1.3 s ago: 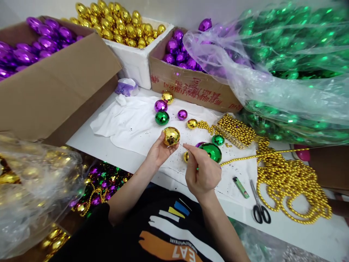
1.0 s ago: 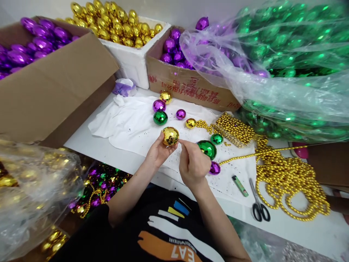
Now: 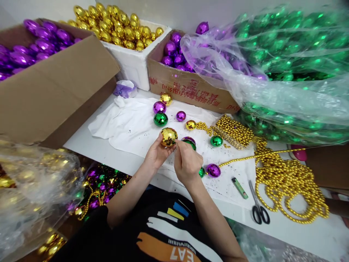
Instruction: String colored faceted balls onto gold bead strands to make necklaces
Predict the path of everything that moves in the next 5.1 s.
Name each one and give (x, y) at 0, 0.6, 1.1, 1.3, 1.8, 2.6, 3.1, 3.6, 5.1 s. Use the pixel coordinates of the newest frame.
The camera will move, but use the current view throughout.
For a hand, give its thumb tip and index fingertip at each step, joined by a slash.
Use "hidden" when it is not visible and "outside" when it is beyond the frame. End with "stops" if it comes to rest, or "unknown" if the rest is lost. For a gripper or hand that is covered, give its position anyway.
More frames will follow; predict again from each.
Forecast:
large gold faceted ball: (168, 138) (171, 138) (185, 155) (177, 144) (185, 149) (164, 149) (177, 143) stops
necklace strand of colored balls and gold beads: (190, 143) (188, 144) (188, 143) (186, 145) (198, 153) (190, 157) stops
long thin threading needle: (176, 141) (178, 144) (196, 111) (214, 70) (225, 74) (248, 126) (248, 141) (225, 139) (198, 141)
left hand: (163, 133)/(168, 131) (162, 132)/(169, 129) (187, 93)/(193, 84) (202, 75)/(224, 58) (195, 152)/(201, 133) (171, 141)/(173, 139) (201, 128)/(201, 132) (201, 125)/(202, 127) (196, 121)/(194, 119)
right hand: (178, 148)/(174, 140) (180, 146)/(177, 150) (209, 135)/(204, 128) (189, 128)/(185, 130) (203, 108)/(201, 118) (225, 147)/(222, 145) (228, 158)/(225, 159) (217, 157)/(212, 157) (205, 158)/(201, 156)

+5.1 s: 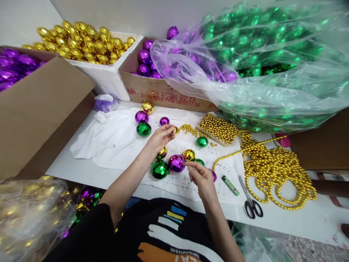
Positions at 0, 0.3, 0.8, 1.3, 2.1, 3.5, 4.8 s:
large gold faceted ball: (161, 152) (161, 152) (161, 152) (154, 154) (142, 158) (158, 160) (158, 160)
large green faceted ball: (144, 129) (144, 129) (144, 129) (144, 129) (144, 129) (151, 129) (159, 136)
necklace strand of colored balls and gold beads: (176, 163) (176, 163) (176, 163) (174, 167) (167, 190) stops
long thin threading needle: (180, 148) (180, 133) (192, 115) (254, 102) (193, 115) (174, 153) (170, 153)
small gold spacer bead: (176, 130) (183, 137) hidden hidden hidden hidden hidden
left hand: (175, 128)/(173, 127) (183, 131)/(180, 131) (182, 118)/(181, 115) (168, 147)/(165, 153) (146, 145)/(146, 151) (148, 126)/(149, 128) (164, 142)/(156, 130)
right hand: (188, 165)/(184, 163) (186, 149)/(185, 146) (188, 128)/(186, 130) (232, 126)/(228, 128) (197, 135)/(195, 136) (179, 164)/(178, 165) (176, 161)/(174, 163)

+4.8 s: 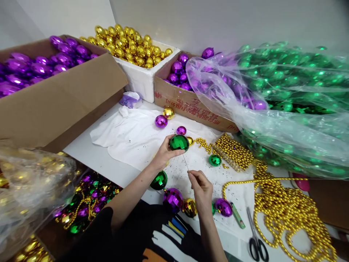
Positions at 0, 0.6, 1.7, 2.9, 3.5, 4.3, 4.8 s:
large green faceted ball: (178, 143) (183, 145) (186, 147) (195, 165) (180, 159) (183, 157) (183, 157)
necklace strand of colored balls and gold beads: (172, 199) (172, 199) (172, 199) (183, 202) (173, 198) stops
long thin threading needle: (185, 163) (198, 156) hidden hidden (261, 152) (213, 165) (210, 164)
left hand: (185, 151)/(177, 137) (176, 136)/(186, 140) (179, 138)/(190, 142) (206, 170)/(213, 161) (190, 164)/(191, 160) (205, 143)/(207, 142) (201, 143)/(202, 139)
right hand: (190, 173)/(187, 174) (202, 162)/(199, 158) (194, 158)/(189, 153) (237, 150)/(227, 150) (249, 173)/(242, 172) (220, 177)/(213, 174) (217, 181)/(210, 178)

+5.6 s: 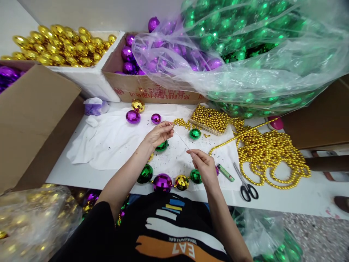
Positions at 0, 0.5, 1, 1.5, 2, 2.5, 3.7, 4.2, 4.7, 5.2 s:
large purple faceted ball: (133, 116) (133, 116) (136, 118) (140, 120) (149, 122) (148, 123) (149, 127) (157, 129) stops
long thin threading needle: (182, 140) (185, 133) (186, 132) (174, 137) (169, 145) (168, 146) (160, 144) (165, 144) (168, 149) (167, 146)
small gold spacer bead: (173, 124) hidden hidden hidden hidden hidden (168, 157) (170, 153) hidden hidden
left hand: (174, 127)/(172, 125) (186, 129)/(186, 132) (151, 116)/(147, 112) (135, 113)/(140, 115) (141, 116)/(151, 117) (139, 117)/(149, 117) (140, 124)/(152, 122) (148, 127)/(156, 123) (148, 130)/(155, 125) (150, 125)/(155, 123)
right hand: (190, 152)/(186, 152) (187, 141)/(184, 142) (191, 140)/(189, 140) (182, 148)/(180, 148) (179, 155)/(176, 156) (176, 156)/(174, 158) (170, 159)/(168, 160) (173, 157)/(170, 158) (174, 159)/(171, 159) (174, 156)/(171, 156)

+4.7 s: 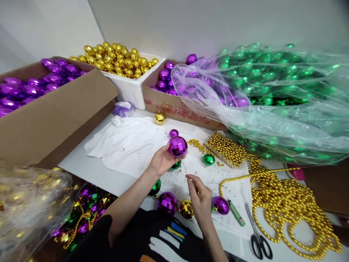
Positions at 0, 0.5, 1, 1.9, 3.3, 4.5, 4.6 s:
large purple faceted ball: (178, 146) (178, 144) (173, 143) (174, 145) (176, 148) (200, 159) (203, 161)
long thin threading needle: (184, 167) (184, 164) (195, 162) (194, 162) (186, 153) (196, 138) (200, 138)
left hand: (171, 144)/(177, 141) (174, 140)/(177, 138) (166, 137)/(177, 140) (167, 139)/(179, 142) (169, 143)/(181, 145) (201, 137)/(202, 139) (205, 140)/(207, 142)
right hand: (189, 180)/(184, 178) (189, 176)/(185, 175) (208, 175)/(204, 172) (205, 177)/(205, 173) (189, 160)/(184, 156) (207, 163)/(205, 152) (206, 159)/(203, 152)

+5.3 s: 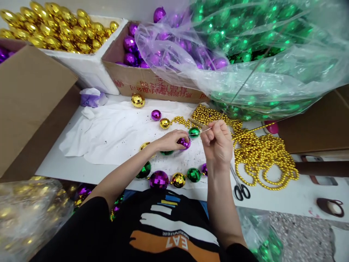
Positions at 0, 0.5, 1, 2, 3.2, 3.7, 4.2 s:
large purple faceted ball: (183, 143) (183, 147) (183, 147) (163, 146) stops
long thin threading needle: (244, 84) (204, 99) (265, 81) (192, 142) (183, 142) (182, 139) (179, 139)
small gold spacer bead: hidden hidden hidden hidden (172, 122) (177, 125) (186, 151)
left hand: (185, 149)/(188, 144) (196, 139)/(198, 136) (189, 145)/(188, 138) (172, 123)/(175, 126) (169, 121)/(169, 120) (172, 124)/(171, 122) (171, 127)/(165, 124)
right hand: (213, 122)/(210, 128) (207, 129)/(203, 134) (216, 130)/(212, 136) (203, 152)/(201, 151) (193, 157)/(190, 155) (190, 153)/(188, 152) (187, 154)/(187, 154)

